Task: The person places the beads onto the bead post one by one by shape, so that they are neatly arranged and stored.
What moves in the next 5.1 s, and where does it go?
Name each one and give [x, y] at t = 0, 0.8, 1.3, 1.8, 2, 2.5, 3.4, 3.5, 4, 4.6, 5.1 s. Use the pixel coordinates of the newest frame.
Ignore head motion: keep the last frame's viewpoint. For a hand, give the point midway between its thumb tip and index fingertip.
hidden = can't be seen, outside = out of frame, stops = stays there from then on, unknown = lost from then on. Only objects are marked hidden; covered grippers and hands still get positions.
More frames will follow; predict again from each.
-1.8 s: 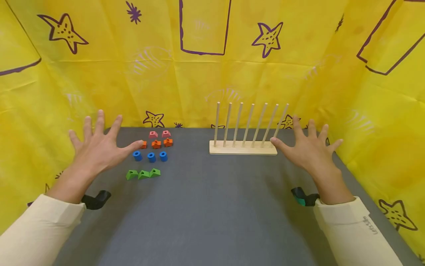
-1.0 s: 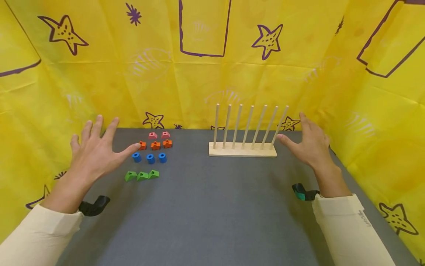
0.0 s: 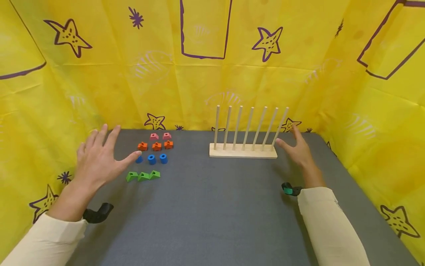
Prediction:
green triangular bead: [132, 176] [132, 176] [132, 176] [132, 176] [132, 176] [132, 176] [133, 175] [132, 174] [131, 163] [152, 141] [182, 129]
left hand: [123, 138] [126, 144] [121, 149] [122, 153] [121, 157] [121, 165] [125, 176] [125, 174] [126, 163] [146, 142] [177, 129]
right hand: [285, 131] [274, 141] [269, 146] [264, 149] stops

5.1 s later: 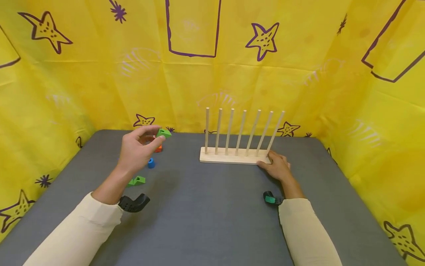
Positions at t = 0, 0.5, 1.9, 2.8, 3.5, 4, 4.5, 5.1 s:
green triangular bead: [164, 133] [190, 129] [275, 108] [283, 109] [279, 117] [274, 130] [270, 140] [267, 151]
left hand: [158, 133] [186, 128] [274, 105] [284, 106] [279, 112] [273, 124] [270, 137] [266, 147]

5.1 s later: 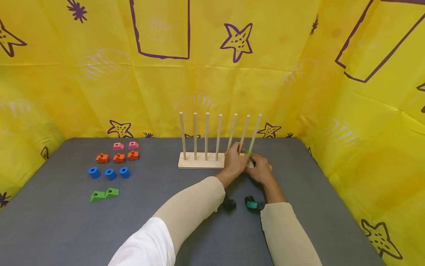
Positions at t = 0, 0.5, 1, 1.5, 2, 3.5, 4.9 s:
green triangular bead: [98, 196] [98, 196] [98, 196] [98, 196] [98, 196] [98, 196] [108, 175]
left hand: [246, 150] [241, 153] [233, 152] [209, 153] [173, 154] [83, 182] [102, 176]

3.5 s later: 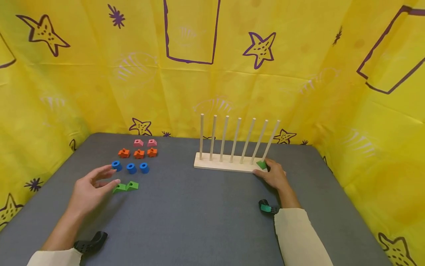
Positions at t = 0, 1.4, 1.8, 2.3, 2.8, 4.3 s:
green triangular bead: [120, 188] [133, 168] [149, 153] [176, 137] [215, 128] [277, 116]
left hand: [111, 173] [128, 169] [145, 152] [172, 137] [213, 127] [281, 113]

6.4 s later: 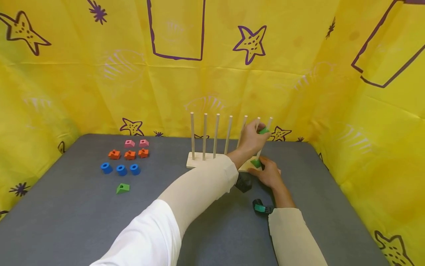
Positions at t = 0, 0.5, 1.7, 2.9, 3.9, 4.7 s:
green triangular bead: [264, 132] [261, 144] [257, 159] stops
left hand: [268, 130] [262, 142] [248, 155] [173, 153] [122, 168] [122, 182]

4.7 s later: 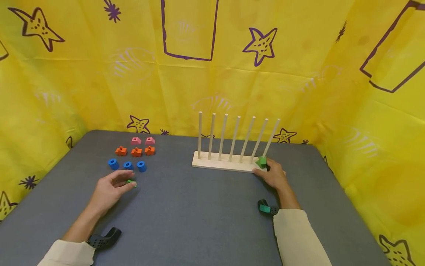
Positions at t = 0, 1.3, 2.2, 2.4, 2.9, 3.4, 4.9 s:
green triangular bead: [132, 183] [144, 170] [179, 141] [194, 134] [227, 120] [259, 111] [280, 116]
left hand: [131, 179] [141, 169] [176, 140] [190, 134] [224, 119] [259, 108] [284, 113]

